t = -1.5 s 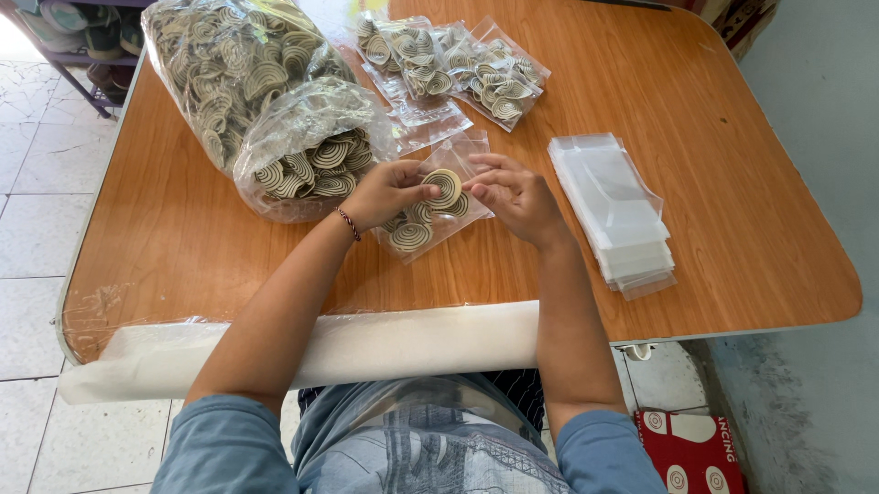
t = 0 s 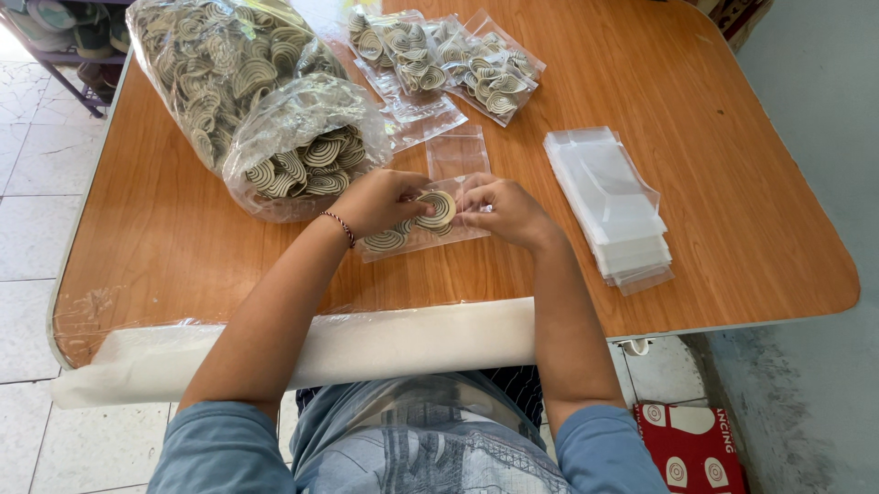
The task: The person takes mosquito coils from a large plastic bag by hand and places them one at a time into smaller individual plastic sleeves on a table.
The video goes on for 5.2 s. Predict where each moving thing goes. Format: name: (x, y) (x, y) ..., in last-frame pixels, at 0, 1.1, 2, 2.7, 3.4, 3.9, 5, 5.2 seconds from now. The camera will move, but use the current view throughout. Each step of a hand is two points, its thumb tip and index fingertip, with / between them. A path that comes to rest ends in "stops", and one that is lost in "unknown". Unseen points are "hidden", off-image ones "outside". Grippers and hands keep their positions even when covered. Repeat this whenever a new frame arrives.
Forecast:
clear plastic sleeve with coils: (426, 217) (426, 216) (424, 211) (376, 121) (379, 122) (361, 118) (430, 188) (428, 187)
striped spiral coil: hidden hidden hidden hidden hidden (330, 220) (492, 155) (485, 159)
left hand: (431, 213)/(433, 191) (425, 208)/(410, 202) (428, 205)/(426, 193) (371, 115)/(362, 102) (371, 118)/(362, 104) (347, 101)/(335, 83) (420, 192)/(434, 163) (420, 188)/(433, 160)
right hand: (456, 224)/(455, 217) (462, 212)/(458, 196) (458, 199)/(453, 191) (374, 231)/(361, 211) (309, 207)/(301, 190) (326, 224)/(330, 224) (478, 160)/(477, 142) (473, 167)/(473, 150)

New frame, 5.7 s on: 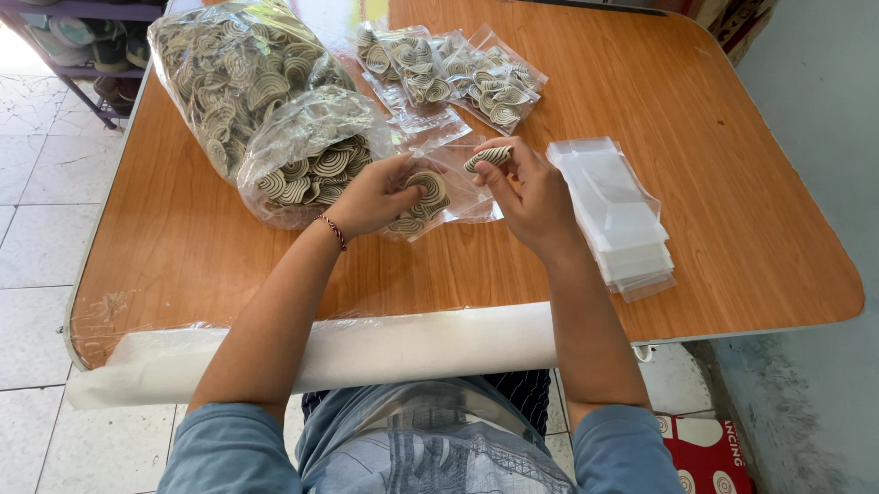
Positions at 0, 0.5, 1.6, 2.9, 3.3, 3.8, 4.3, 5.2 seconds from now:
clear plastic sleeve with coils: (435, 191) (433, 197) (430, 202) (434, 208) (433, 201) (433, 192) (435, 185) (439, 186)
striped spiral coil: (488, 159) (467, 169) hidden hidden hidden hidden hidden hidden
left hand: (422, 194)/(437, 172) (424, 197)/(440, 176) (431, 186)/(441, 173) (438, 203)/(437, 164) (449, 178)/(447, 160) (438, 174)/(430, 162) (418, 164)/(412, 157) (416, 170)/(411, 163)
right hand: (478, 165)/(477, 156) (465, 176)/(463, 143) (459, 196)/(450, 170) (462, 161)/(457, 161) (450, 176)/(450, 169) (466, 170)/(468, 164) (472, 168)/(475, 164) (471, 174)/(476, 169)

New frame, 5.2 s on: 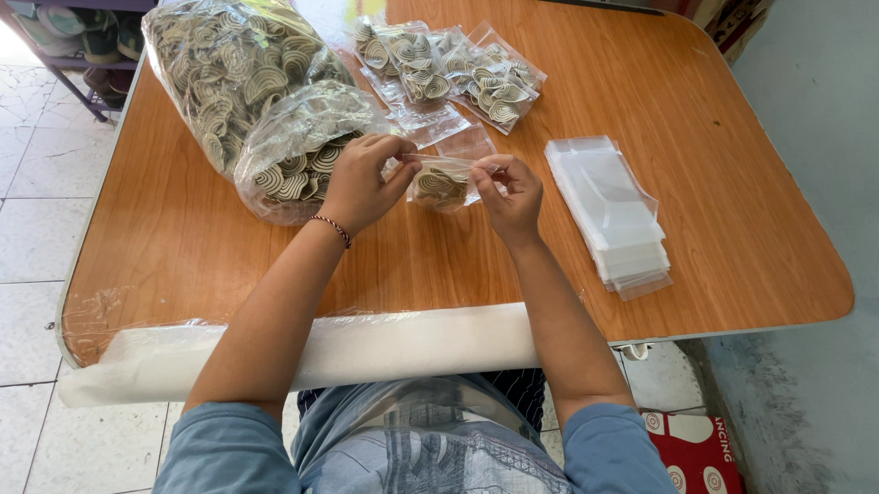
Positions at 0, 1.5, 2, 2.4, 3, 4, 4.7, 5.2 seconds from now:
clear plastic sleeve with coils: (441, 181) (443, 196) (446, 197) (449, 199) (447, 200) (563, 111) (539, 128) (518, 134)
empty clear plastic sleeve: (470, 154) (470, 154) (470, 154) (470, 154) (470, 154) (470, 154) (470, 154) (468, 193)
left hand: (417, 165)/(413, 158) (427, 173)/(422, 168) (438, 186)/(435, 171) (447, 186)/(445, 176) (444, 185)/(443, 175) (457, 224)/(459, 186) (467, 261)/(475, 212) (460, 246)/(461, 216)
right hand: (473, 169)/(478, 165) (468, 178)/(473, 174) (465, 179)/(468, 174) (455, 188)/(459, 180) (456, 188)/(459, 177) (547, 152)/(555, 144) (552, 142)/(563, 144) (506, 165)/(532, 147)

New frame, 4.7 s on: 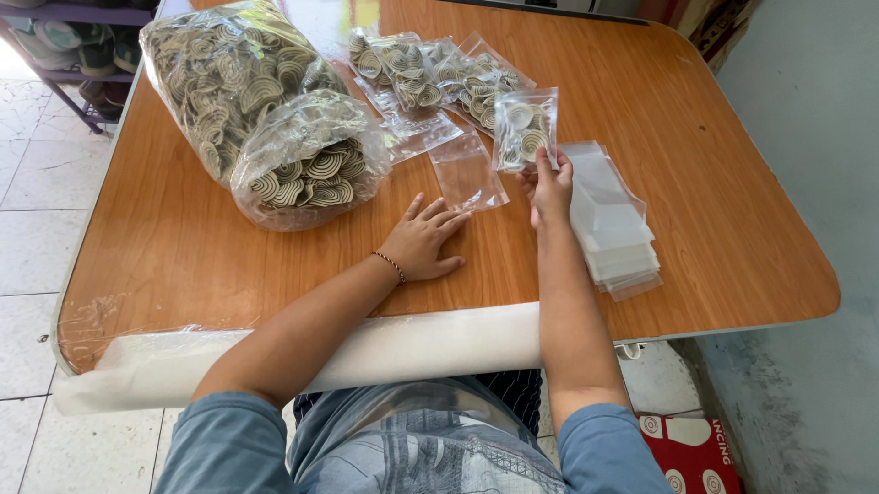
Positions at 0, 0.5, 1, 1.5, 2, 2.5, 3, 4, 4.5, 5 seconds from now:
clear plastic sleeve with coils: (525, 130) (502, 139) stops
empty clear plastic sleeve: (467, 172) (458, 193) (450, 185) (453, 137) (449, 144) (477, 111) (431, 134) (405, 132) (378, 134) (386, 143)
left hand: (461, 264)/(469, 216) (454, 249)/(455, 220) (440, 217)/(440, 213) (390, 149)/(400, 148) (394, 167)/(395, 163) (426, 176)/(425, 141) (433, 176)/(438, 157) (437, 193)/(437, 173) (447, 192)/(432, 180) (424, 192)/(407, 142)
right hand: (542, 147)/(553, 149) (498, 170)/(523, 153) (482, 172)/(479, 163) (508, 155)/(479, 151) (515, 151)/(512, 142) (501, 161)/(500, 141) (437, 185)/(441, 159) (442, 186)/(443, 170) (445, 188)/(440, 181) (433, 193)/(431, 190)

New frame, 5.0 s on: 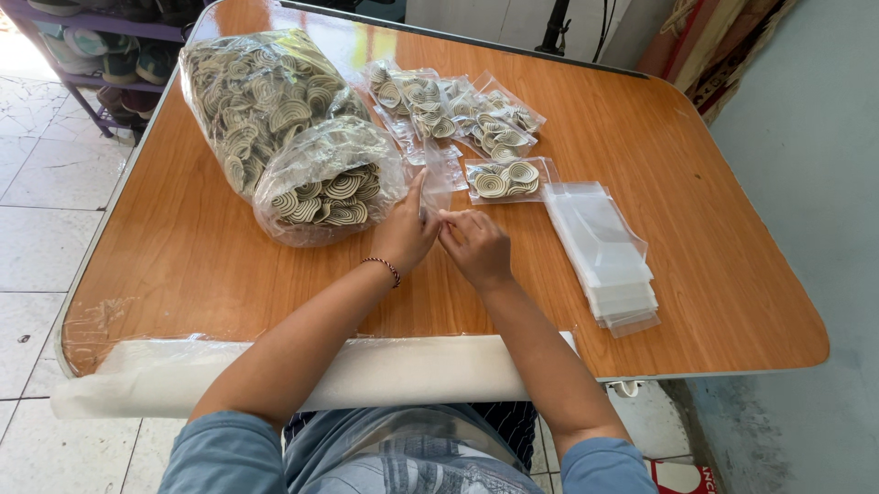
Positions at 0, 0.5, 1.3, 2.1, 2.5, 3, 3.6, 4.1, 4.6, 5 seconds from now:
empty clear plastic sleeve: (434, 178) (439, 180) (463, 166) (474, 170) (454, 165) (417, 154) (427, 165) (456, 153) (459, 177) (460, 167)
left hand: (437, 220)/(424, 172) (437, 218)/(427, 173) (429, 210)/(443, 169) (432, 213)/(450, 180) (424, 203)/(443, 168) (414, 198)/(399, 154) (434, 214)/(407, 160) (458, 246)/(466, 188) (414, 184)/(410, 142) (416, 187)/(417, 154)
right hand: (446, 221)/(444, 218) (443, 224)/(442, 219) (453, 223)/(460, 239) (446, 229)/(459, 245) (455, 221)/(469, 241) (442, 223)/(438, 201) (424, 232)/(429, 195) (453, 212)/(482, 167) (502, 195)/(485, 176) (498, 197)/(482, 180)

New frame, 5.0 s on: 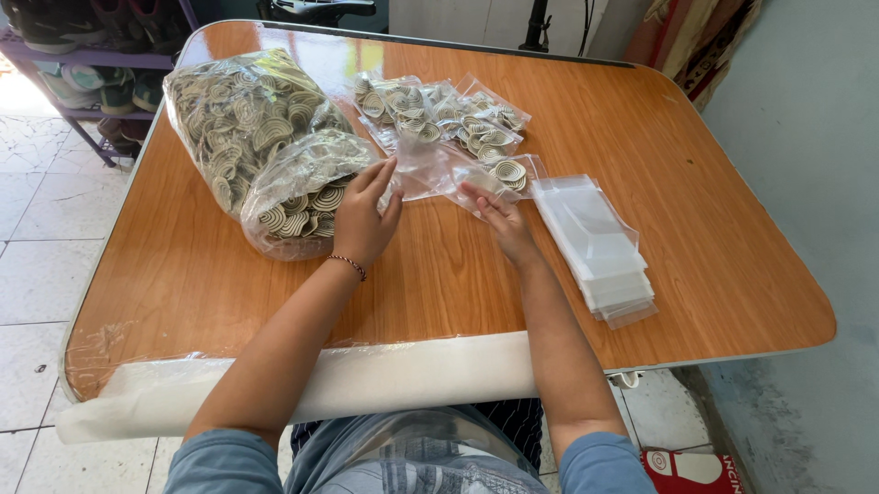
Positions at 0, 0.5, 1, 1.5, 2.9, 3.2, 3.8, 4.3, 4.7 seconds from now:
empty clear plastic sleeve: (442, 172) (437, 180) (435, 182) (440, 196) (437, 191) (443, 178) (436, 191) (431, 183) (430, 191)
left hand: (400, 195)/(398, 162) (383, 168)/(369, 162) (406, 187)/(397, 164) (396, 176)/(394, 180) (386, 184)/(379, 189) (384, 193)/(386, 171) (387, 188)/(387, 180) (381, 182)/(384, 168) (368, 176)/(383, 157)
right hand: (481, 198)/(466, 182) (495, 192)/(473, 188) (487, 196)/(465, 198) (474, 213)/(457, 217) (482, 204)/(459, 204) (483, 211)/(481, 182) (488, 202)/(478, 183) (486, 204)/(471, 182) (484, 211)/(474, 176)

